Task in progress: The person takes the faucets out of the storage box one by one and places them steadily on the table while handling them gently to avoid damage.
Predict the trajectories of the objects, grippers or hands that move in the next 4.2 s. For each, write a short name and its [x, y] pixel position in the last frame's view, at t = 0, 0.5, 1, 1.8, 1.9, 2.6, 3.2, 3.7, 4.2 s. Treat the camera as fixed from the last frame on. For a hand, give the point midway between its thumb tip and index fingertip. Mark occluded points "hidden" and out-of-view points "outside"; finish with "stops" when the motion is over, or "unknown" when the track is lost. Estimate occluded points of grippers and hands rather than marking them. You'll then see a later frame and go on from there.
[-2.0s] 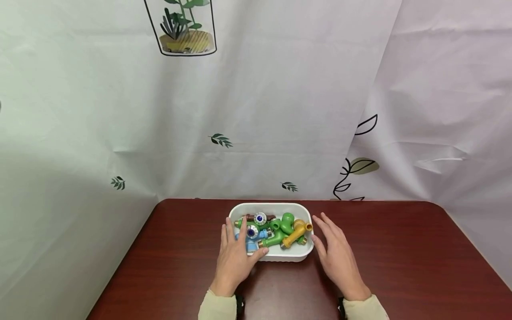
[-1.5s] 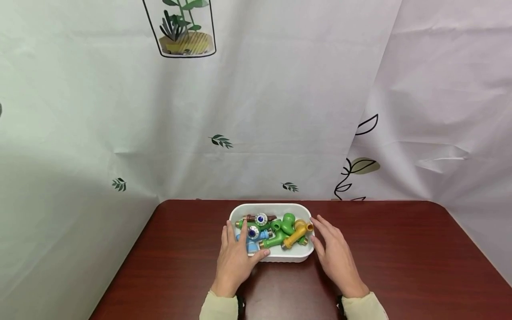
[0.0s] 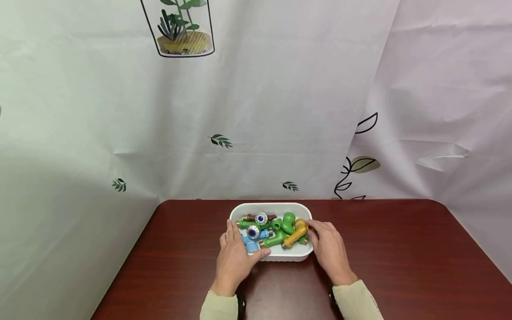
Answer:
yellow plastic faucet: [298, 233] [298, 233] [300, 232] [302, 226] [303, 225] [306, 223] [310, 220] [316, 218] [323, 216]
right hand: [305, 229] [306, 230] [308, 229] [311, 227] [312, 227] [315, 225] [321, 223] [327, 220] [335, 218]

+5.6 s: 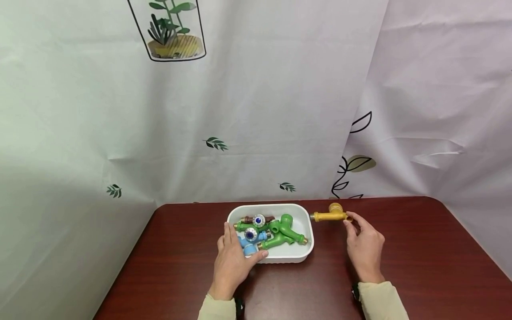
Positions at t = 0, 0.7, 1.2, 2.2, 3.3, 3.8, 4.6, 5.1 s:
right hand: [346, 218] [345, 222] [343, 227] [342, 232] [338, 231] [334, 225] [318, 225] [304, 230]

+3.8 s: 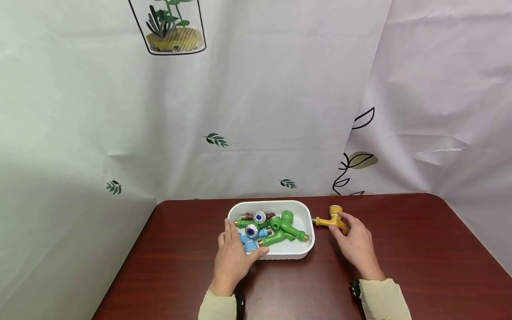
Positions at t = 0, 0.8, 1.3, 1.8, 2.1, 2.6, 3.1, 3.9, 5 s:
right hand: [335, 222] [319, 222] [305, 227] [296, 228] [290, 232] [286, 233] [280, 231] [283, 231] [286, 230]

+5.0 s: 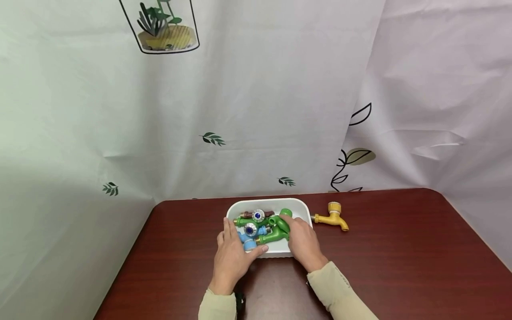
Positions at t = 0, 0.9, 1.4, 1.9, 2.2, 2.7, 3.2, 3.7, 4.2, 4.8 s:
green plastic faucet: [283, 222] [282, 221] [282, 220] [282, 219] [284, 219] [285, 219] [288, 219] [291, 220] [295, 220] [303, 221]
right hand: [284, 229] [281, 227] [281, 226] [282, 224] [282, 224] [284, 224] [289, 224] [292, 225] [297, 225] [305, 227]

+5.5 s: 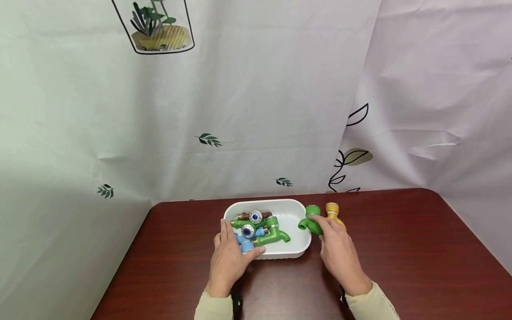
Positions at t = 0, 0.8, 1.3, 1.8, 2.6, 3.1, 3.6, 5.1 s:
green plastic faucet: [312, 224] [322, 230] [325, 233] [326, 236] stops
right hand: [315, 228] [327, 236] [331, 240] [332, 242] [329, 244] [328, 243] [328, 244] [321, 224]

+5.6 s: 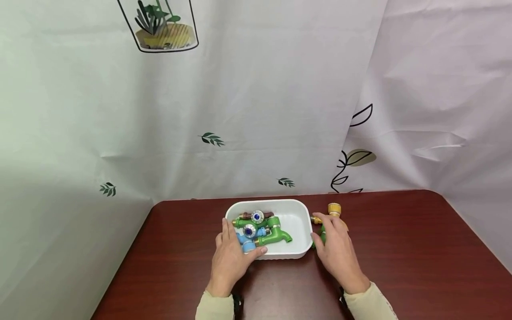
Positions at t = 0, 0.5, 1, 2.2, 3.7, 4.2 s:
right hand: [311, 227] [296, 228] [286, 229] [271, 232] [275, 238] [275, 238]

